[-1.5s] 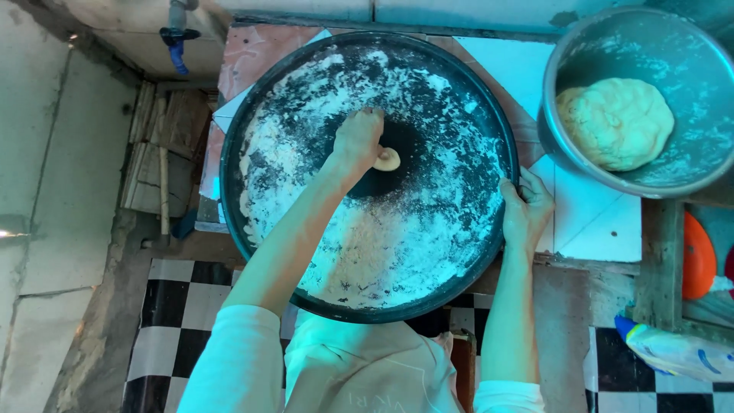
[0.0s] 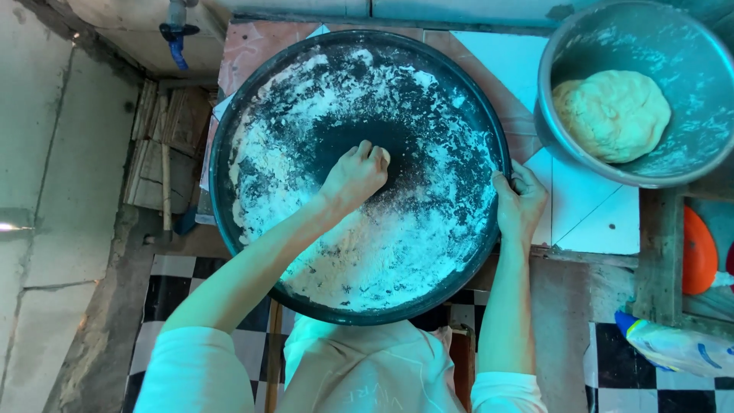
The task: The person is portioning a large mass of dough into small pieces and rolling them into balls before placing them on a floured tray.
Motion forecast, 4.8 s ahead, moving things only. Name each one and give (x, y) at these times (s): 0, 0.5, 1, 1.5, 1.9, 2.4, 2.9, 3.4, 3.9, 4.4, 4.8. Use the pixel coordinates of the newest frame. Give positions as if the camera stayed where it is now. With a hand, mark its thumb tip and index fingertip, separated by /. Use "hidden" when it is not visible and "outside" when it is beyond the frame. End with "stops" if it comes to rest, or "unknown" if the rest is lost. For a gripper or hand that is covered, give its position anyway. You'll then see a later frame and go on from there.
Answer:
small dough piece: (383, 156) (384, 137) (376, 147) (383, 140) (370, 155) (376, 142) (377, 170) (389, 153) (360, 163) (369, 154) (355, 146)
left hand: (377, 164)/(376, 161) (389, 142)/(377, 120) (380, 164)/(378, 138) (383, 128)/(382, 129) (363, 172)/(364, 159) (381, 135)/(370, 122) (372, 175)/(371, 162) (389, 160)/(389, 148) (366, 162)/(359, 161) (373, 162)/(371, 149) (370, 155)/(350, 140)
right hand: (496, 172)/(507, 158) (498, 170)/(510, 156) (494, 169)/(506, 154) (493, 172)/(504, 157) (492, 172)/(502, 158) (490, 170)/(499, 156) (487, 166)/(496, 153) (486, 170)/(495, 156) (488, 170)/(498, 156) (487, 170)/(496, 156) (505, 186)/(523, 176)

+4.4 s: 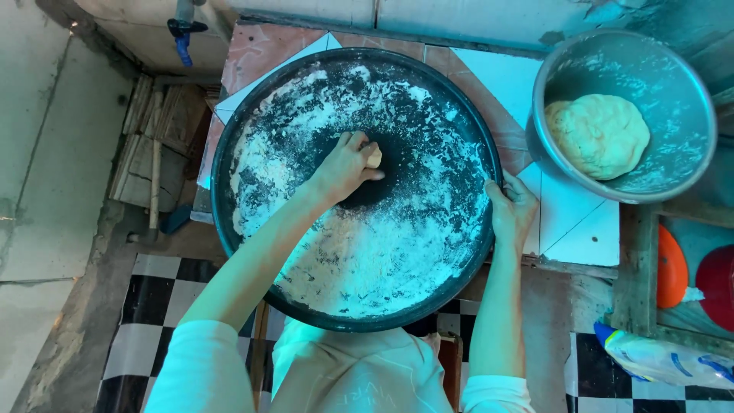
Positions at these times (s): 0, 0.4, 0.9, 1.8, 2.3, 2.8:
small dough piece: (373, 157) (365, 147) (392, 180) hidden hidden hidden
left hand: (377, 165)/(375, 153) (379, 157)/(360, 141) (386, 156)/(401, 137) (318, 157)/(362, 121) (224, 130)/(216, 122) (231, 144)/(229, 128)
right hand: (487, 179)/(495, 166) (503, 195)/(520, 186) (408, 164)/(414, 127) (355, 165)/(375, 101) (379, 158)/(368, 146) (332, 148)/(344, 114)

